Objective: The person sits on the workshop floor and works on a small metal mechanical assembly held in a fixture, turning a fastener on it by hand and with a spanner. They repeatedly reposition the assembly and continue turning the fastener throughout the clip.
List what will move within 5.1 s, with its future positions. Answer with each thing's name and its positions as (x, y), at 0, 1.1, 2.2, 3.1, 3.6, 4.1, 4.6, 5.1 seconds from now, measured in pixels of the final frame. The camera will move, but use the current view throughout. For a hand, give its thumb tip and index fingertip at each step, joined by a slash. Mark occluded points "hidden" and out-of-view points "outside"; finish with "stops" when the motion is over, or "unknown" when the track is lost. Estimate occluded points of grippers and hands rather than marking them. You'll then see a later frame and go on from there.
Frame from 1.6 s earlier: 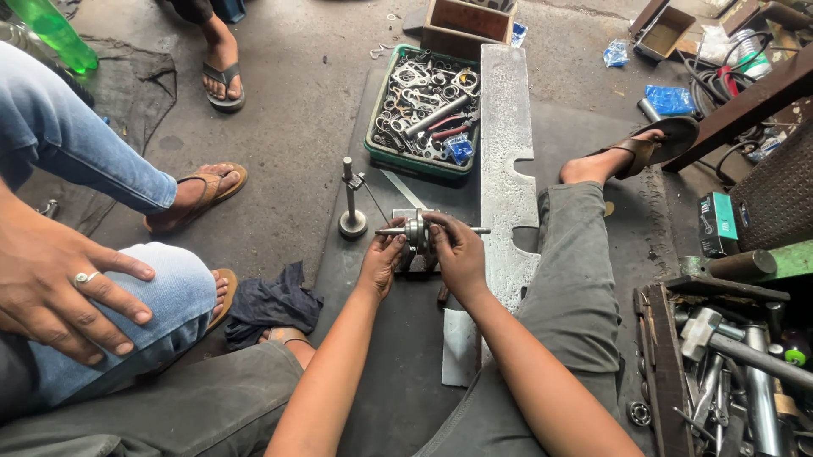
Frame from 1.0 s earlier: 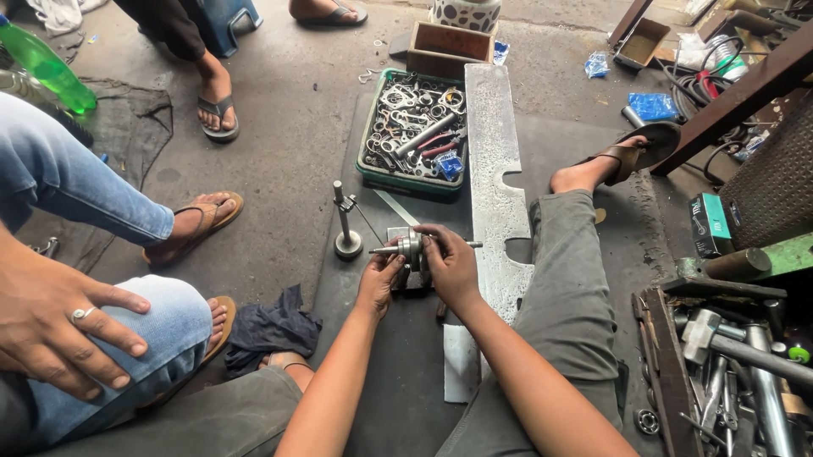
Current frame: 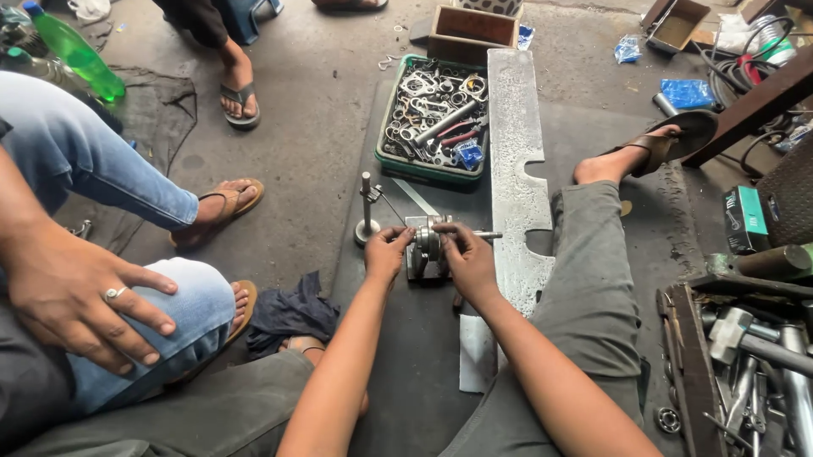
left hand: (411, 230)/(412, 232) (408, 227)/(412, 226) (413, 229)/(416, 227) (415, 228)/(415, 228) (412, 227)/(415, 228) (413, 226)/(414, 226) (413, 224)/(417, 223) (423, 253)/(420, 220)

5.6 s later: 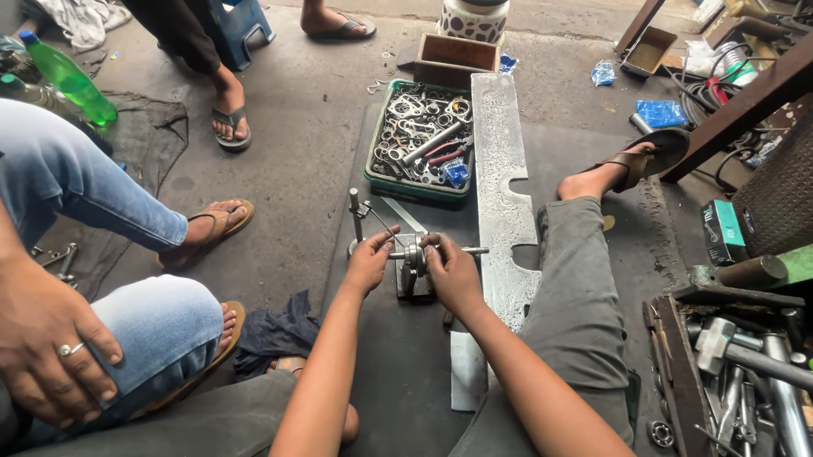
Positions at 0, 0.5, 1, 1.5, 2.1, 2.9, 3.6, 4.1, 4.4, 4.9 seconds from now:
left hand: (393, 242)/(399, 227) (386, 231)/(392, 231) (387, 230)/(392, 231) (405, 254)/(402, 235) (410, 258)/(409, 245) (409, 260)/(403, 242) stops

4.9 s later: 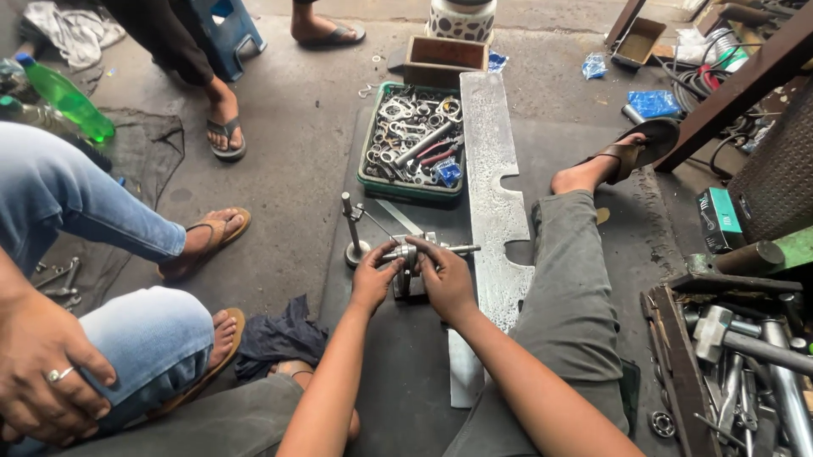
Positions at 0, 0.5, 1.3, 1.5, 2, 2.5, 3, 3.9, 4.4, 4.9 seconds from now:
left hand: (403, 260)/(395, 243) (404, 262)/(398, 245) (405, 263)/(398, 247) (405, 263)/(398, 247) (405, 263)/(399, 247) (405, 264)/(398, 248) (405, 263)/(395, 242) (405, 262)/(363, 228) (406, 263)/(367, 229) (403, 265)/(390, 245)

